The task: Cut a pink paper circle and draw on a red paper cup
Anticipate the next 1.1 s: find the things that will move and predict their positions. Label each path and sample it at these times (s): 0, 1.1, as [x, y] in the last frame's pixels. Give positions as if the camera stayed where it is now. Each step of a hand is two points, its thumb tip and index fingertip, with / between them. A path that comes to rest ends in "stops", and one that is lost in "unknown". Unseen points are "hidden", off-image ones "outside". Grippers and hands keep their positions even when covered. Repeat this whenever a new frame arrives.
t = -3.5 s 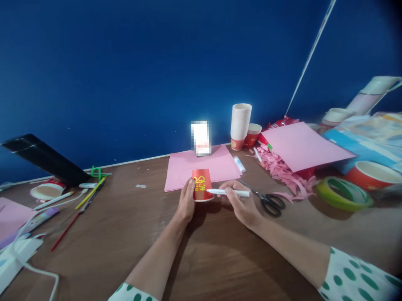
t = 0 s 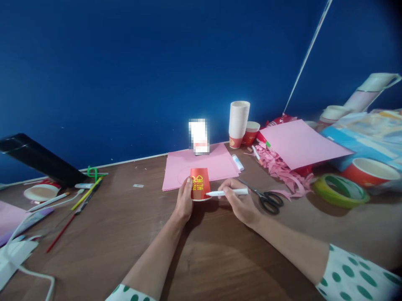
white marker pen: [227, 192] [221, 198]
right hand: [225, 187]/[222, 196] [219, 197]/[212, 194]

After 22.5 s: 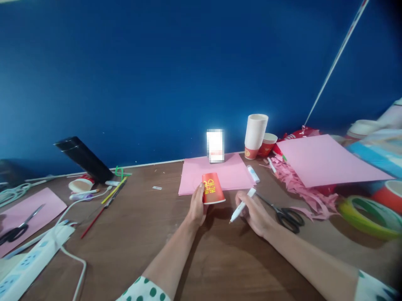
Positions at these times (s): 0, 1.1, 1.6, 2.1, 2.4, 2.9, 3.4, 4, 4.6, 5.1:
red paper cup with yellow print: [212, 189] [205, 186] [207, 187] [210, 188] [211, 187] [206, 187] [202, 189] [192, 188] [188, 185] [205, 191]
white marker pen: [242, 205] [237, 207] [240, 212] [239, 209] [238, 210] [242, 209] [250, 187] [244, 185] stops
left hand: [202, 184]/[209, 186] [189, 182]/[208, 179] [197, 182]/[207, 179] [202, 184]/[206, 180] [203, 184]/[206, 180] [198, 183]/[204, 180] [193, 182]/[201, 178] [181, 181]/[193, 176] [177, 179]/[187, 174] [195, 182]/[201, 180]
right hand: [237, 193]/[240, 208] [233, 194]/[235, 210] [234, 194]/[239, 213] [234, 193]/[234, 211] [233, 195]/[232, 212] [237, 191]/[235, 210] [243, 186]/[238, 180] [230, 200]/[231, 182] [241, 198]/[233, 181] [238, 198]/[234, 183]

